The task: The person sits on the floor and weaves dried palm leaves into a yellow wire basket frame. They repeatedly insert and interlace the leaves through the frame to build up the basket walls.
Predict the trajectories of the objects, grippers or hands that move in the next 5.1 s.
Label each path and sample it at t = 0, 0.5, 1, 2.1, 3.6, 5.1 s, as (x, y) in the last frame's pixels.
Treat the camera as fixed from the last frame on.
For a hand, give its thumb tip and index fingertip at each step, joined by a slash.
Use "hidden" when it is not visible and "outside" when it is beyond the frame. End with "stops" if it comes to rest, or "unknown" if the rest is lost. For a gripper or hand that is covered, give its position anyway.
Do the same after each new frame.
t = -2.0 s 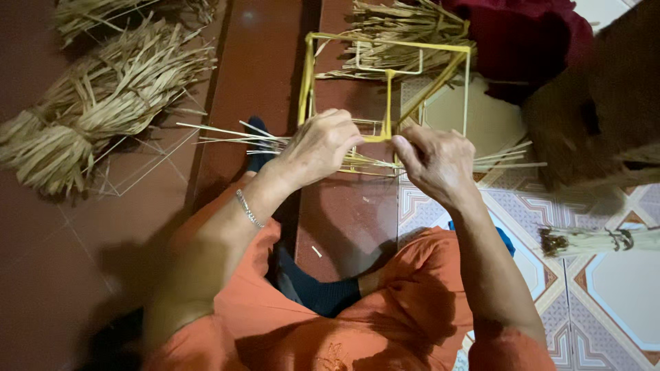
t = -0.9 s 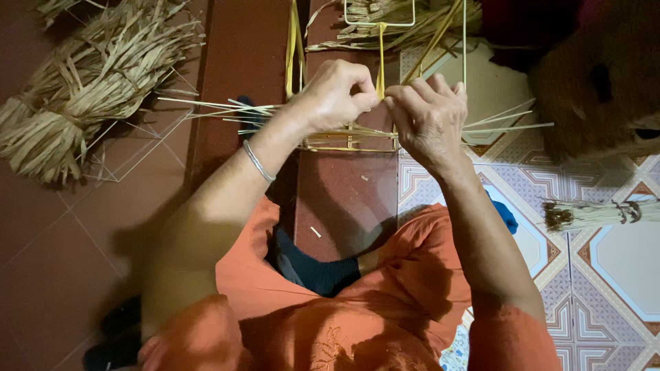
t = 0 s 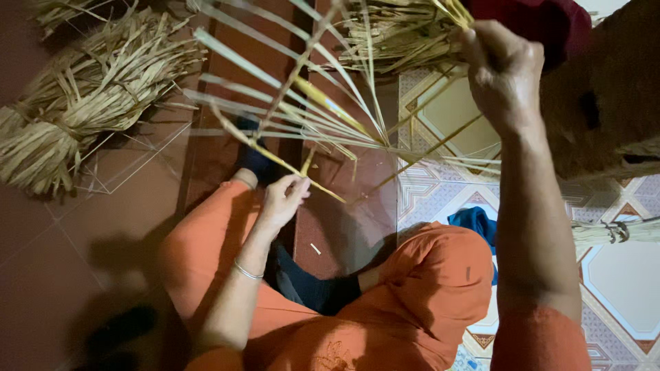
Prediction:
yellow wire basket frame with thin spokes: (345, 103) (365, 88) (357, 90) (340, 103) (346, 107) (363, 108)
left hand: (307, 182)/(306, 183) (252, 95)/(256, 93) (317, 56)/(322, 56) (368, 143)/(375, 130) (338, 158)/(341, 151) (318, 129)/(299, 114)
right hand: (476, 38)/(464, 36) (462, 126)/(447, 122) (440, 154)/(442, 151) (404, 129)/(402, 127) (400, 132)/(405, 129) (412, 132)/(404, 132)

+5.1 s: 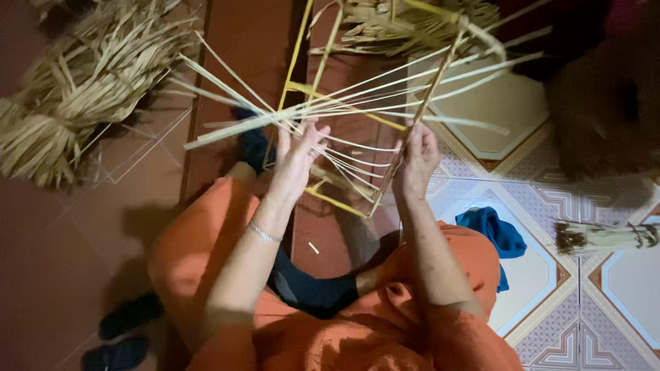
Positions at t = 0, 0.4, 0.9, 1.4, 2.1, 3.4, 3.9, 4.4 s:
yellow wire basket frame with thin spokes: (361, 103) (349, 126) (345, 126) (342, 126) (338, 140) (328, 135) (315, 156) (316, 155)
left hand: (311, 129)/(292, 110) (328, 104)/(308, 98) (320, 178)/(311, 164) (306, 162)/(295, 153) (270, 177)/(282, 176) (252, 168)/(253, 163) (235, 188)/(234, 180) (239, 189)/(238, 184)
right hand: (416, 130)/(407, 129) (365, 186)/(377, 167) (461, 151)/(475, 141) (415, 186)/(407, 189) (389, 217)/(392, 201) (439, 135)/(442, 129) (464, 25)/outside (458, 37)/(469, 21)

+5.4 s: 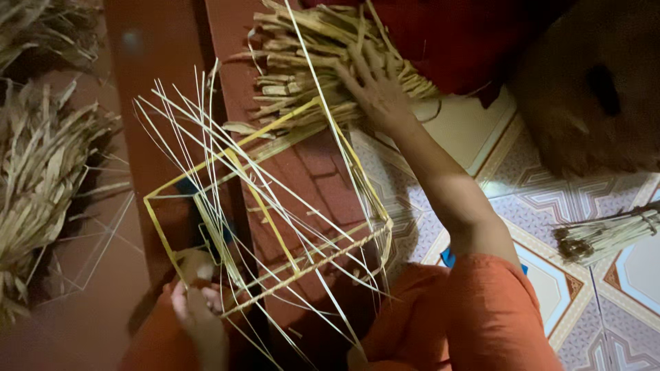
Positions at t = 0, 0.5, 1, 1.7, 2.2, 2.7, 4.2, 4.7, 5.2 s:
yellow wire basket frame with thin spokes: (270, 206) (270, 217) (279, 257) (281, 263) (274, 257) (271, 257) (255, 221) (279, 202) (291, 191)
tied bundle of dried palm leaves: (345, 62) (339, 68) (356, 97) (358, 105) (370, 65) (387, 6) hidden (626, 354) (592, 308)
left hand: (194, 290)/(194, 279) (202, 309)/(205, 299) (195, 340)/(197, 329) (195, 341)/(198, 330) (194, 341)/(195, 331) (192, 326)/(189, 316) (184, 305)/(185, 297) (209, 279)/(211, 271) (220, 271)/(222, 262)
right hand: (361, 91)/(339, 59) (360, 95)/(355, 66) (387, 168)/(366, 124) (385, 158)/(380, 129) unknown

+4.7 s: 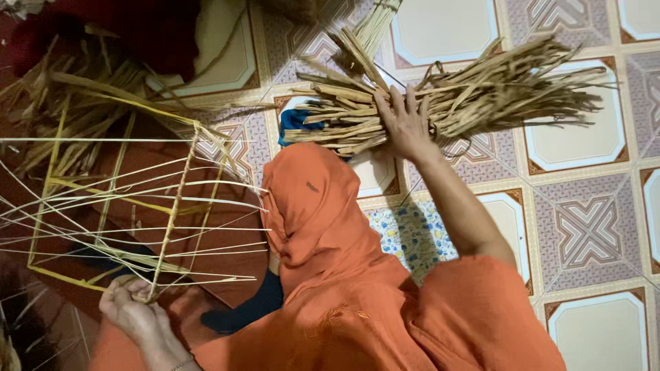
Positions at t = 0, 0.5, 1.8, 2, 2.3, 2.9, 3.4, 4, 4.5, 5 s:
yellow wire basket frame with thin spokes: (129, 196) (127, 180) (124, 183) (125, 180) (122, 173) (83, 208) (96, 196) (91, 193) (99, 190) (90, 193)
tied bundle of dried palm leaves: (449, 101) (420, 91) stops
single dried palm leaf strip: hidden hidden (191, 159) (186, 208) (180, 216) (167, 228) (156, 251) (190, 251) (160, 262) (152, 253)
left hand: (118, 288)/(117, 282) (116, 274)/(114, 268) (138, 276)/(139, 263) (133, 282)/(139, 266) (148, 278)/(155, 263) (141, 326)/(149, 304) (133, 312)/(137, 300) (142, 288)/(129, 286) (139, 276)/(128, 283) (135, 270)/(133, 272)
right hand: (389, 136)/(378, 91) (378, 117)/(366, 88) (206, 155)/(203, 155) (163, 223)/(162, 221) (147, 253)/(146, 249) (139, 261)/(143, 251) (137, 272)/(134, 266) (145, 272)/(141, 256) (146, 267)/(134, 271) (136, 241)/(126, 239)

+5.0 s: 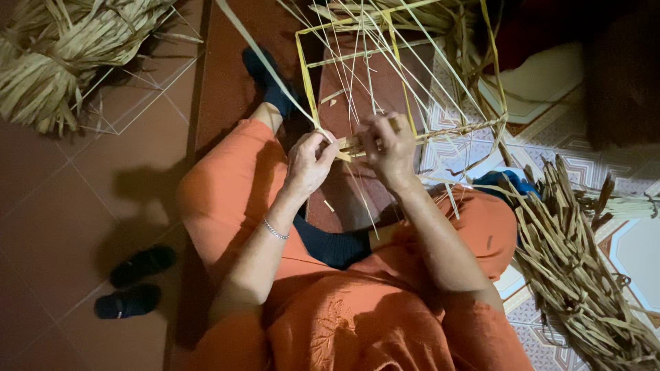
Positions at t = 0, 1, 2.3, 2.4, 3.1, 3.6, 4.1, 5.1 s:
yellow wire basket frame with thin spokes: (400, 74) (372, 88) (386, 90) (375, 86) (385, 108) (397, 104) (371, 116) (392, 127)
tied bundle of dried palm leaves: (572, 263) (572, 263) (650, 311) (636, 281) stops
single dried palm leaf strip: (361, 149) (322, 156) (326, 155) (318, 157) (349, 188) (357, 167) (346, 148) (367, 203)
left hand: (337, 143)/(332, 142) (290, 117)/(288, 117) (312, 116)/(303, 111) (302, 114)/(292, 111) (312, 131)/(309, 135) (319, 140)/(317, 141) (286, 135)/(284, 137) (319, 184)/(314, 186)
right hand: (364, 130)/(367, 122) (437, 172)/(458, 141) (599, 294)/(627, 265) (561, 298)/(593, 289) (522, 318)/(545, 314) (524, 315)/(550, 310) (520, 315)/(553, 312) (507, 175)/(517, 158)

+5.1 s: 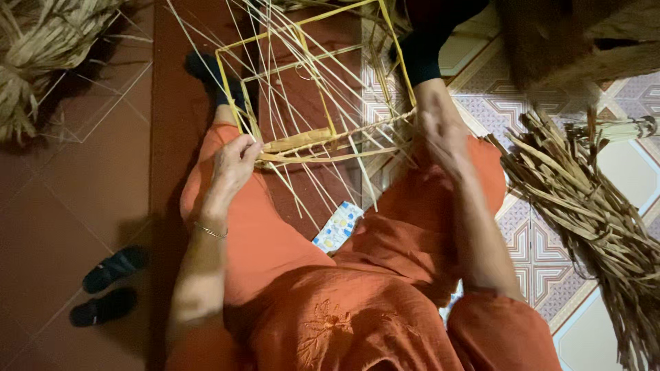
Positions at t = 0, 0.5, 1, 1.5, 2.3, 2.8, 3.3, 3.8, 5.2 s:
yellow wire basket frame with thin spokes: (320, 82) (326, 117) (323, 116) (326, 110) (329, 110) (328, 108) (333, 112) (329, 110) (332, 120)
single dried palm leaf strip: (309, 159) (310, 194) (302, 195) (300, 188) (323, 186) (311, 160) (265, 135) (286, 140) (334, 172)
left hand: (259, 143)/(256, 147) (255, 170)/(256, 171) (261, 170)/(259, 172) (261, 168)/(260, 168) (284, 159)/(279, 160) (273, 176)/(273, 168) (271, 170)/(266, 162) (282, 175)/(282, 172) (290, 224)/(291, 229)
right hand: (431, 114)/(439, 99) (390, 177)/(423, 150) (379, 212)/(381, 203) (306, 176)/(313, 167) (308, 191)/(300, 182) (297, 156)/(298, 148) (273, 142)/(280, 136) (283, 151)/(279, 139) (398, 166)/(404, 157)

